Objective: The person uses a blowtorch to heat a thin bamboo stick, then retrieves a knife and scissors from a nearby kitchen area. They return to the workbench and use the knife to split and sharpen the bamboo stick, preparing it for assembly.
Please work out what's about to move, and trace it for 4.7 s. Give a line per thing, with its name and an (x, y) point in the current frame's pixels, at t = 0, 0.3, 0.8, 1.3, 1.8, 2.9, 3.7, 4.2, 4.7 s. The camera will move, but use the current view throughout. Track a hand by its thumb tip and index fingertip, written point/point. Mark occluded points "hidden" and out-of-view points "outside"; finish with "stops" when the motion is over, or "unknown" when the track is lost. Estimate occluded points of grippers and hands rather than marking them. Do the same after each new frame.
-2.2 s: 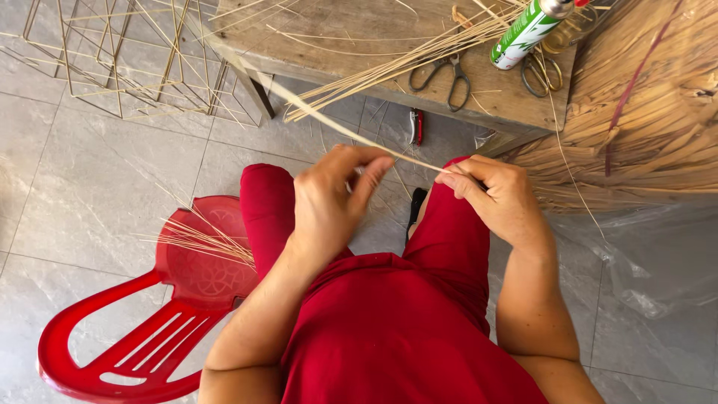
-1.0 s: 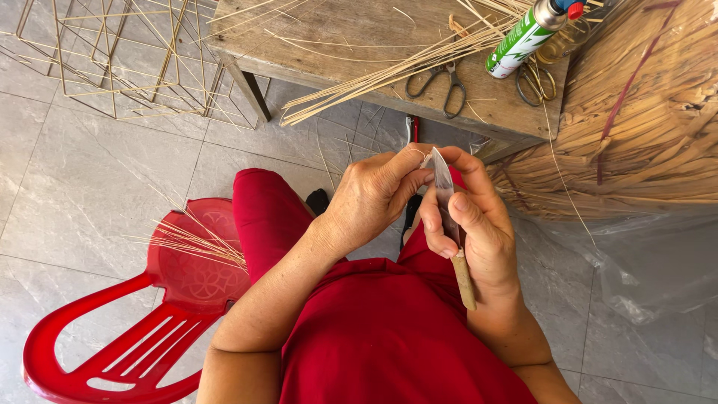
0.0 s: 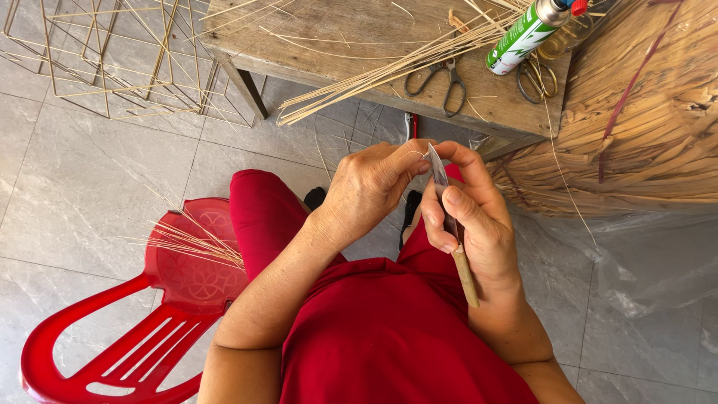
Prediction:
knife with wooden handle: (452, 226) (452, 222) (453, 227) (449, 225) (437, 237) (406, 242) (432, 152) (422, 151) (420, 152)
thin bamboo strip: (425, 156) (424, 153) (423, 153) (421, 149) (411, 135) hidden (386, 96) (394, 133) (409, 123)
left hand: (425, 165)/(429, 151) (421, 165)/(422, 155) (420, 170)/(417, 157) (406, 170)/(407, 162) (407, 155)/(400, 125) unknown
right hand: (454, 188)/(434, 150) (451, 181)/(432, 149) (449, 171)/(431, 150) (441, 168)/(422, 150) (425, 167)/(412, 148) (380, 211)/(379, 206) (428, 115)/(413, 100) (404, 123)/(391, 130) (388, 140)/(378, 147)

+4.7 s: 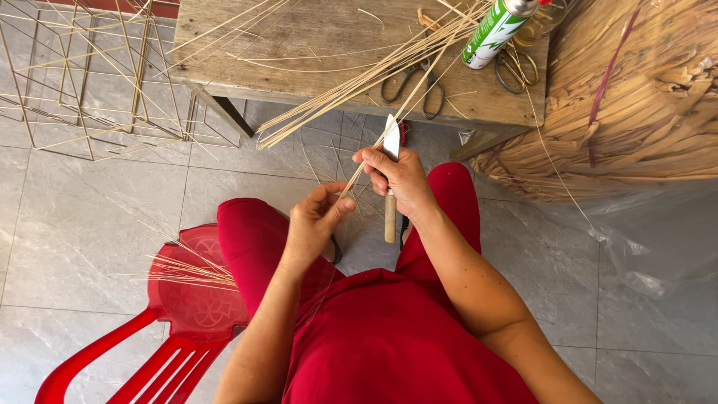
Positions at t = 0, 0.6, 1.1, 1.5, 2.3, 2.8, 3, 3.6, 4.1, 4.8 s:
knife with wooden handle: (390, 180) (500, 130) (500, 82) stops
dark-handled scissors: (417, 80) (417, 80) (417, 80) (417, 80) (457, 83) (460, 90) (475, 97) (483, 98) (507, 135) (490, 98)
thin bamboo strip: (387, 132) (353, 116) (325, 124) (319, 120) (335, 104) (347, 104) (352, 102) (364, 99) (354, 104) (347, 106)
bundle of thin bamboo sticks: (374, 76) (374, 76) (374, 76) (374, 76) (407, 86) (418, 102) (443, 104) stops
left hand: (351, 199)/(349, 185) (320, 188)/(324, 177) (305, 188)/(309, 180) (302, 188)/(306, 181) (311, 180)/(316, 176) (323, 176)/(328, 175) (326, 175)/(330, 174) (350, 170)/(354, 170) (331, 178)/(340, 176) (306, 205)/(313, 204)
right hand: (368, 153)/(359, 160) (491, 83)/(495, 84) (495, 62)/(518, 37) (394, 98)/(418, 72) (441, 99)/(463, 70) (457, 103)/(472, 82) (468, 109)/(484, 88) (480, 105)/(495, 95) (493, 149)/(489, 129) (470, 116)/(466, 100)

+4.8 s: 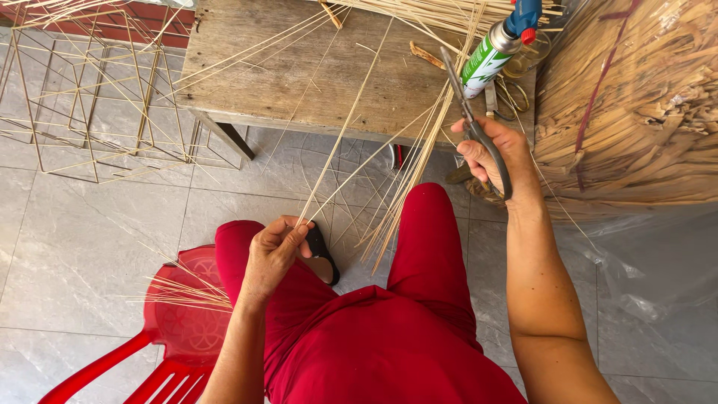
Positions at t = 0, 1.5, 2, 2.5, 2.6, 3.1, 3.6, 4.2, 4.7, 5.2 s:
dark-handled scissors: (476, 129) (458, 179) (463, 193) (475, 194) (475, 194) (461, 205) (433, 207) (441, 161) (449, 110) (453, 118)
thin bamboo strip: (346, 129) hidden (232, 102) stops
bundle of thin bamboo sticks: (433, 129) (433, 129) (433, 129) (388, 135) (377, 135) (351, 172) (363, 210) (337, 202) (353, 202) (356, 208)
left hand: (303, 227)/(311, 226) (257, 65)/(262, 61) (424, 195)/(397, 168) (394, 151)/(394, 163) (380, 140)/(385, 142) (379, 141)/(386, 132) (367, 201)/(365, 185) (331, 234)/(340, 229) (343, 228)/(346, 228) (353, 242)/(348, 243)
right hand: (459, 144)/(456, 128) (438, 183)/(451, 167) (444, 195)/(453, 183) (456, 195)/(466, 182) (456, 195)/(466, 181) (444, 197)/(451, 183) (422, 198)/(421, 189) (429, 158)/(440, 142) (433, 125)/(441, 108) (376, 190)/(376, 194)

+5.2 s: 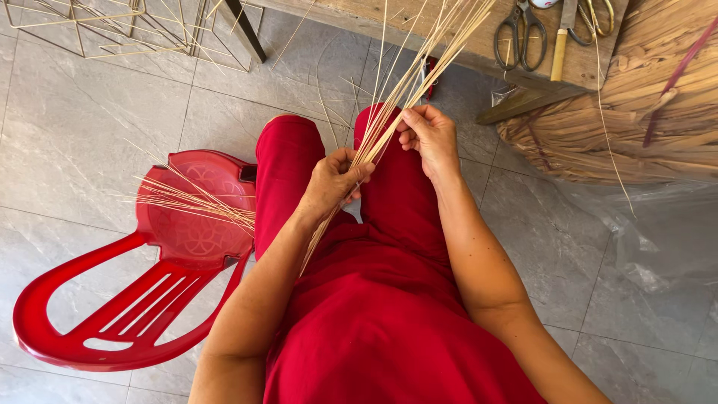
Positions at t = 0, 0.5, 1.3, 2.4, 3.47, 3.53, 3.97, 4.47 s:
thin bamboo strip: hidden hidden (443, 84) (458, 106) (425, 144) (423, 145) (373, 169) (145, 163)
left hand: (371, 165)/(365, 167) (360, 163)/(363, 171) (367, 156)/(369, 165) (358, 155)/(357, 164) (362, 164)/(343, 129) (361, 168)/(345, 126) (367, 229)/(371, 211) outside
right hand: (407, 109)/(405, 114) (409, 111)/(406, 109) (420, 109)/(420, 107) (468, 96)/(467, 90) (465, 88)/(458, 82) (463, 90)/(456, 84) (462, 73)/(448, 75) (549, 48)/(567, 22)

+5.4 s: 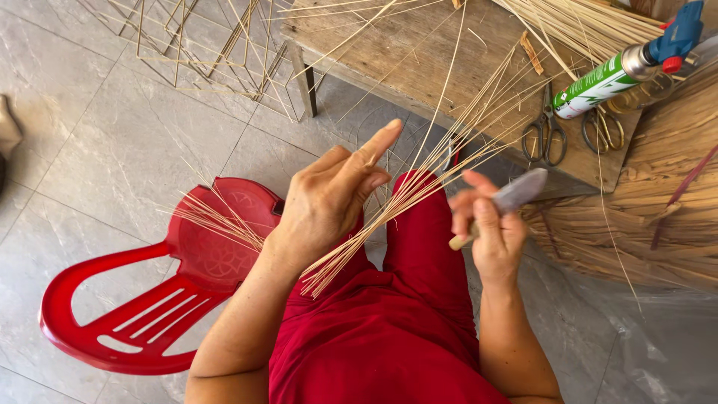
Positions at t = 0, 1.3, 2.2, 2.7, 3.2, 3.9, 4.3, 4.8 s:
knife with wooden handle: (499, 208) (399, 214) (403, 208) (402, 210) (399, 211) (396, 207) (393, 202) (389, 194)
thin bamboo strip: (370, 164) (393, 171) (400, 160) (398, 160) (394, 160) (389, 153) stops
left hand: (389, 179)/(392, 125) (395, 191)/(398, 158) (394, 174)/(395, 141) (398, 178)/(395, 146) (398, 181)/(397, 151) (389, 175)/(386, 148) (389, 173)/(390, 149) (389, 171)/(384, 158)
right hand: (484, 203)/(470, 178) (421, 201)/(401, 159) (430, 191)/(406, 146) (430, 196)/(407, 147) (425, 196)/(405, 150) (421, 193)/(399, 150) (418, 187)/(397, 153) (415, 177)/(397, 155)

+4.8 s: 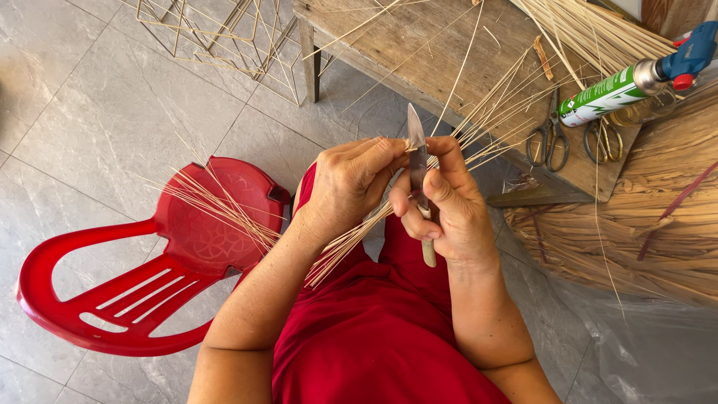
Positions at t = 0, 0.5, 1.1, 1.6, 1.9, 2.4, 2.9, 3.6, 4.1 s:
knife with wooden handle: (421, 186) (422, 189) (441, 174) (431, 172) (458, 173) (682, 146) (435, 204) (439, 213) (459, 187)
thin bamboo strip: (412, 147) (420, 134) (448, 107) (431, 84) (530, 78) outside (485, 111) (479, 131) (483, 130)
left hand: (409, 163)/(407, 149) (410, 152)/(408, 149) (403, 158)/(417, 135) (412, 148)/(415, 135) (397, 139)/(393, 104) (323, 153)/(348, 159) (380, 201)/(395, 214) (393, 233)/(395, 250) (362, 250)/(362, 267)
right hand: (438, 171)/(421, 147) (432, 169)/(415, 138) (455, 150)/(435, 121) (440, 146)/(420, 120) (477, 159)/(451, 122) (698, 138)/(682, 126) (416, 210)/(440, 163) (434, 217)/(429, 180) (465, 177)/(458, 151)

